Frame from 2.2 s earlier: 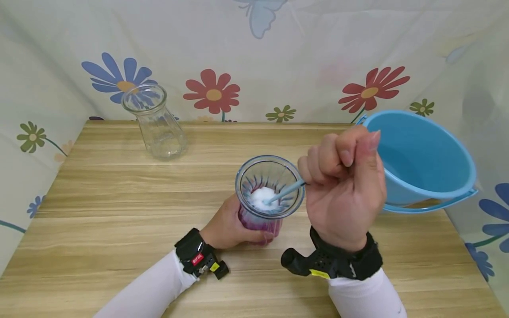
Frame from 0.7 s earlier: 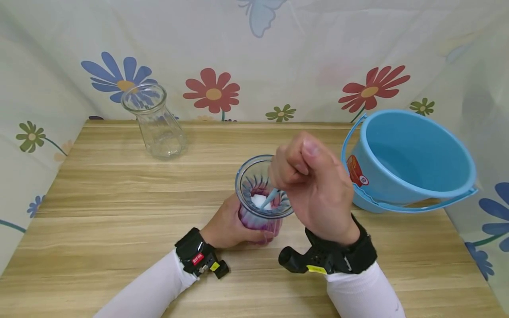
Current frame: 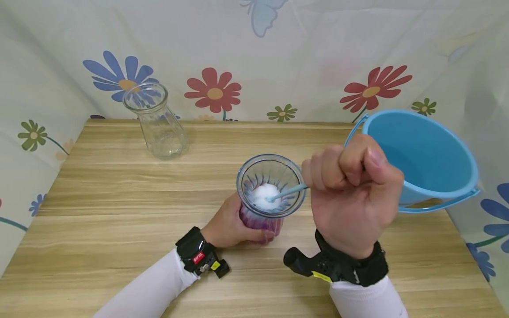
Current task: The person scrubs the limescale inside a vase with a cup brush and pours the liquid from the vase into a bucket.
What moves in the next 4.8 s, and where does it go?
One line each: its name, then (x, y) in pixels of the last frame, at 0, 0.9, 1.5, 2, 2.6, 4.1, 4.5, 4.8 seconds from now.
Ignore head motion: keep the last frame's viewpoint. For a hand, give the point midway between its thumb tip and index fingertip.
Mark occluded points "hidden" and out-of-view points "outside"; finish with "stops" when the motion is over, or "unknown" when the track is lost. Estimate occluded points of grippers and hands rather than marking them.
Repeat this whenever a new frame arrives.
cup brush with white sponge head and blue handle: (302, 187) (291, 188) (292, 190) (299, 195) (286, 191) hidden (288, 190) (284, 190)
right hand: (360, 169) (328, 177) (329, 182) (344, 198) (309, 180) unknown

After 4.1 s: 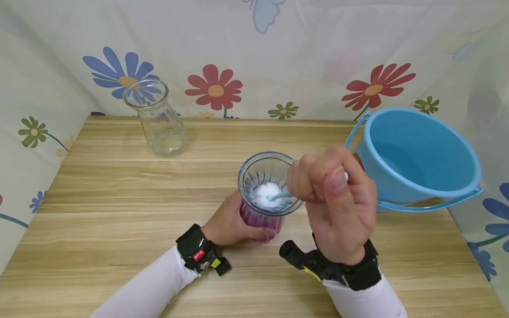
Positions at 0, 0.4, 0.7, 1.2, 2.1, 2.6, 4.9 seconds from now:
cup brush with white sponge head and blue handle: hidden (289, 189) (286, 189) (279, 191) (287, 192) (283, 192) hidden

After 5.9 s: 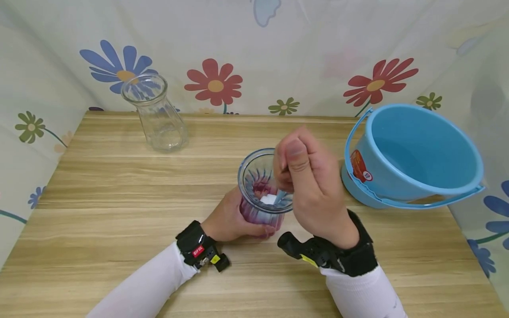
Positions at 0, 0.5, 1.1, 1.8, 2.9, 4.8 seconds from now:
cup brush with white sponge head and blue handle: (282, 190) (277, 191) (282, 190) (285, 185) (287, 175) (355, 181)
right hand: (288, 157) (278, 167) (288, 161) (307, 153) (313, 135) (491, 173)

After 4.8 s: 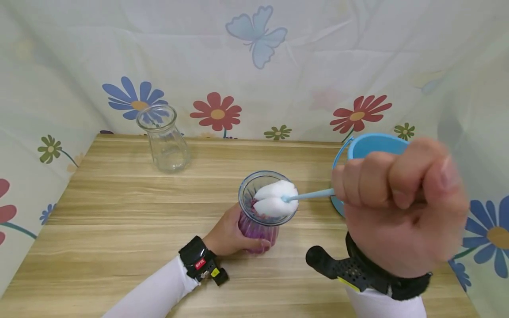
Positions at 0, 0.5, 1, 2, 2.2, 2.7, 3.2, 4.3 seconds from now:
cup brush with white sponge head and blue handle: (331, 193) (380, 192) (360, 186) (321, 173) (319, 174) (314, 177) (313, 184) (311, 187)
right hand: (419, 185) outside unknown

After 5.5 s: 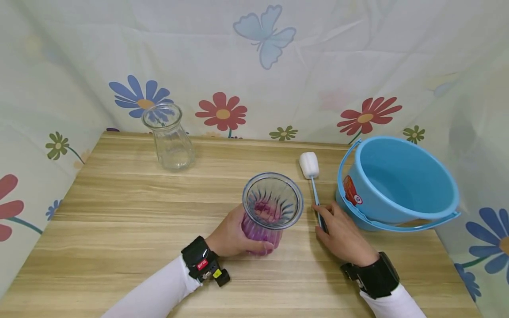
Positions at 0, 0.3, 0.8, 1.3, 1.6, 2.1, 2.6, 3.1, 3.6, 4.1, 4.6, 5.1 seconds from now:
purple and blue glass vase: (268, 216) (268, 216) (268, 216) (268, 216) (268, 216) (268, 216) (268, 216) (268, 216) (268, 216) (267, 216) (269, 216) (281, 203)
left hand: (274, 223) (274, 223) (274, 222) (273, 223) (272, 224) (272, 224) (272, 224) (272, 224) (273, 225) (273, 225) (273, 220) (269, 213)
right hand: (316, 213) (305, 212) (281, 213) (266, 218) (263, 218) (263, 219) (262, 219) (263, 220) (263, 220) (262, 221) (262, 217) (278, 197)

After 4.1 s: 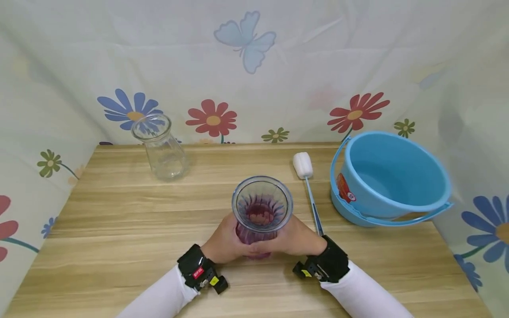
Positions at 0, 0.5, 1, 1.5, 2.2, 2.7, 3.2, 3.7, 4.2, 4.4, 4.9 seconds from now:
purple and blue glass vase: (259, 219) (261, 218) (273, 204) (293, 183) (319, 165) (328, 158) (331, 154) (338, 150) (343, 150) stops
left hand: (267, 228) (266, 222) (263, 216) (267, 209) (284, 195) (283, 175) (282, 167) (293, 174) (297, 180) stops
right hand: (254, 224) (254, 220) (269, 199) (292, 172) (324, 152) (334, 145) (342, 141) (354, 138) (361, 137) stops

